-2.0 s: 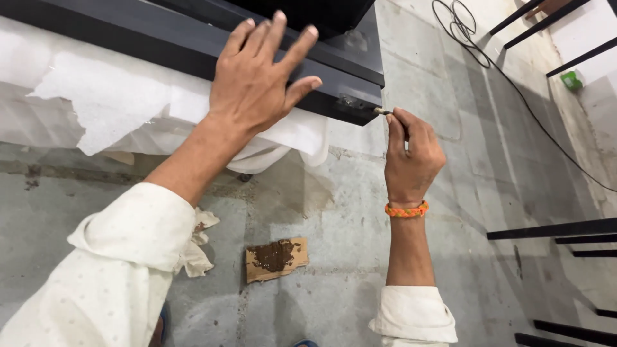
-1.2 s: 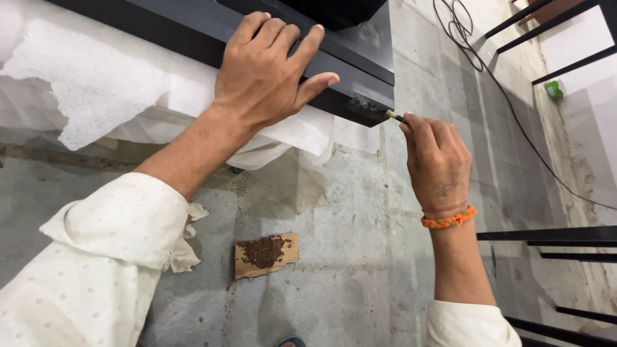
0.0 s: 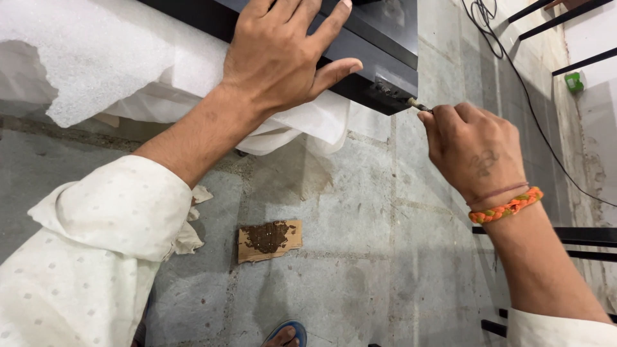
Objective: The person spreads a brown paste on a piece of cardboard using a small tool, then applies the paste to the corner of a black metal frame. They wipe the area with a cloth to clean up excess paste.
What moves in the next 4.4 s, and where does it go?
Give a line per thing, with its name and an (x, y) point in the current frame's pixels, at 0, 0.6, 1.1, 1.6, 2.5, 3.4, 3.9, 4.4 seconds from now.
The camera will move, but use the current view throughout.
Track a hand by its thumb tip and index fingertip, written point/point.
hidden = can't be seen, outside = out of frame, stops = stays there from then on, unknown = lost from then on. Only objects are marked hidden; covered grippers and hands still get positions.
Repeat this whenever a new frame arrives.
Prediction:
left hand: (350, 66)/(335, 6) (354, 73)/(328, 4) (360, 79)/(328, 4) (355, 78)/(328, 7) (357, 76)/(330, 10) (359, 80)/(326, 14) (329, 51)/(339, 10) (349, 85)/(337, 42)
right hand: (425, 116)/(441, 126) (429, 111)/(446, 116) (426, 119)/(437, 108) (425, 116)/(453, 119) (431, 114)/(444, 109) (422, 118)/(439, 114) (418, 108)/(430, 134) (420, 103)/(436, 111)

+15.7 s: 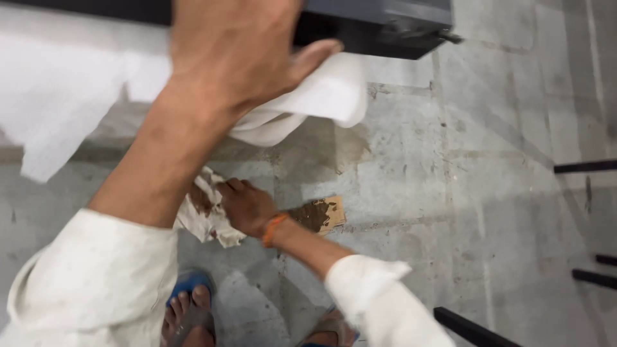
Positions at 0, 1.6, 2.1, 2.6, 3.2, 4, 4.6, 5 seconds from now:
stained white cloth: (205, 210) (412, 294) hidden hidden (455, 239) (409, 79) (408, 70) (398, 71)
cardboard piece with brown paste: (318, 216) (318, 216) (312, 185) (373, 139) stops
left hand: (338, 51)/(297, 1) (309, 219)/(302, 195) (293, 207)/(285, 217) (359, 202)/(360, 183) outside outside outside outside
right hand: (235, 211)/(222, 193) outside unknown

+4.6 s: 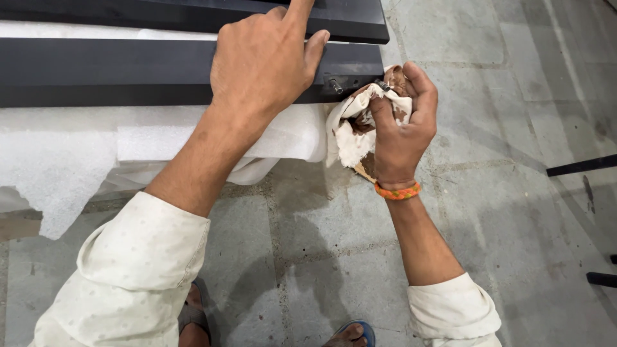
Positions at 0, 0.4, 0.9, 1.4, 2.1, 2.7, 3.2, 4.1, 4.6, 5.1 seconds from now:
stained white cloth: (359, 120) (355, 121) (360, 120) (379, 127) (369, 114) (352, 127) (394, 133) (372, 126) (382, 118) (371, 112)
left hand: (321, 34)/outside (320, 32)/outside (329, 35)/(302, 1) (329, 34)/(292, 17) (314, 47)/(295, 41) (311, 43)/(302, 41) (332, 45)/(301, 31) (319, 57)/(292, 50) (322, 53)/(295, 54) (319, 49)/(295, 56)
right hand: (374, 94)/(407, 65) (378, 93)/(387, 72) (390, 90)/(392, 72) (405, 112)/(414, 101) (380, 90)/(395, 71) (360, 109)/(369, 98) (428, 126)/(421, 112) (358, 94)/(370, 86) (379, 78)/(382, 76) (384, 78)/(386, 78)

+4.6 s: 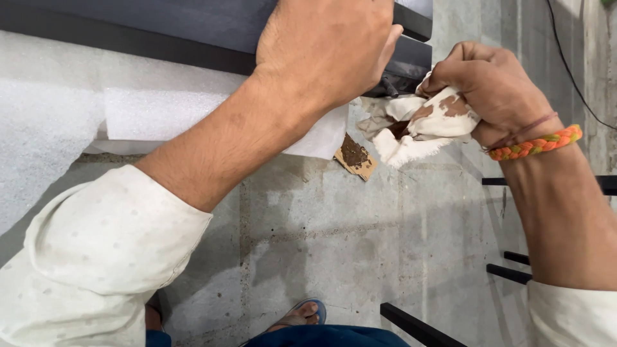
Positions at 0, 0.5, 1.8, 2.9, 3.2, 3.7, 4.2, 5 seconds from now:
stained white cloth: (422, 123) (407, 111) (412, 149) (383, 145) (389, 150) (401, 154) (420, 152) (436, 160)
left hand: (397, 29)/(362, 18) (395, 23)/(360, 20) (414, 34)/(384, 0) (452, 47)/(421, 29) (451, 43)/(418, 27) (427, 37)/(392, 25) (448, 44)/(414, 34) (427, 30)/(401, 23)
right hand: (435, 78)/(440, 76) (435, 77)/(439, 79) (432, 147)/(458, 139) (455, 108)/(441, 101) (448, 109)/(440, 101) (462, 116)/(460, 112) (451, 110)/(470, 98) (465, 118)/(477, 110)

